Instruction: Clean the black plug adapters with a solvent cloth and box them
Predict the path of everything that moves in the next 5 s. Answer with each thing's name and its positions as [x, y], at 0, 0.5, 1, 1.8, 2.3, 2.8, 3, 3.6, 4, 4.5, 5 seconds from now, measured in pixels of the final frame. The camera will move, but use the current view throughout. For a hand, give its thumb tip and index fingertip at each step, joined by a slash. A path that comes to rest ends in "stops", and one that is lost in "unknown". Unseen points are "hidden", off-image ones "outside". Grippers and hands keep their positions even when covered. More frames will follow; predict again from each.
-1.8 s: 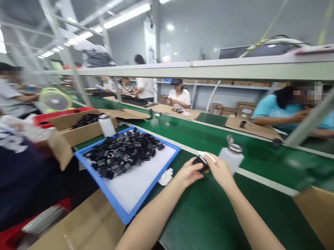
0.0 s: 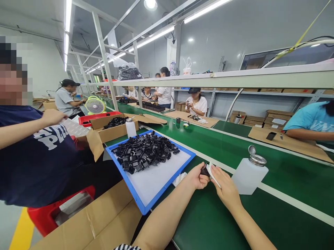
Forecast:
white cleaning cloth: [213, 174] [220, 175] [209, 173] [215, 192] [219, 192] stops
black adapter housing: [205, 171] [207, 169] [202, 170] [190, 205] [173, 202] [172, 204] [176, 203] [181, 208] [178, 208] [179, 211] [185, 209]
black pronged plug cap: hidden hidden hidden hidden hidden [172, 155] [182, 167] [190, 209] stops
left hand: [205, 162]/[206, 168] [204, 161]/[206, 169] [203, 163]/[206, 168] [195, 207]/[191, 197] [171, 189]/[177, 192] [173, 195]/[175, 191] [180, 197]/[178, 192] [185, 218]/[179, 200] [184, 216]/[180, 200] [185, 221]/[181, 203] [186, 217]/[183, 207]
right hand: [213, 179]/[207, 168] [222, 167]/[217, 165] [209, 176]/[204, 167] [216, 181]/[212, 175] [174, 161]/[172, 159] [172, 161]/[172, 156] [175, 172]/[178, 167] [190, 213]/[187, 202] [191, 215]/[187, 204] [190, 220]/[188, 206] [191, 221]/[189, 208]

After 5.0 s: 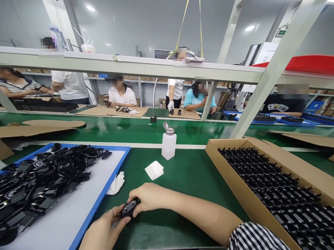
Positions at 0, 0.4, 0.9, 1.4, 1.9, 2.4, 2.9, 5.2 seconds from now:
black adapter housing: [126, 210] [127, 212] [128, 211] [127, 212] [127, 212] [128, 212] [126, 210] [243, 140]
black pronged plug cap: [132, 205] [131, 208] [131, 207] [131, 208] [131, 209] [131, 208] [132, 206] [244, 137]
left hand: [128, 216]/[126, 209] [126, 218]/[126, 216] unknown
right hand: [133, 215]/[130, 206] [134, 215]/[129, 206] [134, 215]/[130, 206] [132, 219]/[131, 206] [131, 219]/[131, 205] [131, 217]/[134, 207] [134, 218]/[132, 204] [246, 140]/[242, 137]

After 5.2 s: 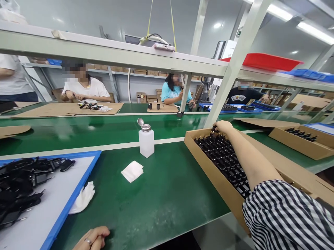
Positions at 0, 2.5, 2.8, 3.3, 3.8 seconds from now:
white cleaning cloth: [133, 171] [132, 175] [134, 178] [127, 174] [126, 174]
right hand: [217, 129]/[213, 127] [128, 162]/[128, 163] [128, 164]/[126, 167] [128, 159]/[127, 160] [124, 167]/[122, 168]

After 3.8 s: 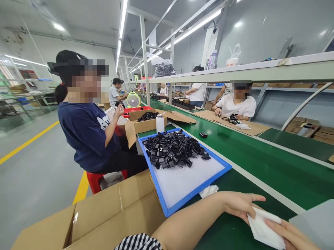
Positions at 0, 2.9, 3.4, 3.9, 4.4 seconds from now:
white cleaning cloth: [265, 228] [269, 187] [244, 182] [238, 208] [270, 242]
black adapter housing: hidden [246, 183] [239, 182] [243, 181] [236, 204]
left hand: [259, 222]/[266, 200] [244, 172]/[252, 184] [242, 171]/[246, 181] [239, 171]/[247, 181] [245, 211]/[239, 199]
right hand: [263, 214]/[251, 207] [278, 186]/[271, 183] [250, 190]/[241, 174] [245, 212]/[233, 202] [264, 227]/[261, 233]

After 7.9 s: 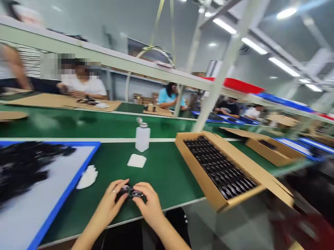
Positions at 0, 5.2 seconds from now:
black pronged plug cap: [136, 193] [129, 187]
left hand: [124, 192]/[127, 181] [121, 197]/[117, 197]
right hand: [134, 200]/[131, 189] [125, 192]/[124, 192]

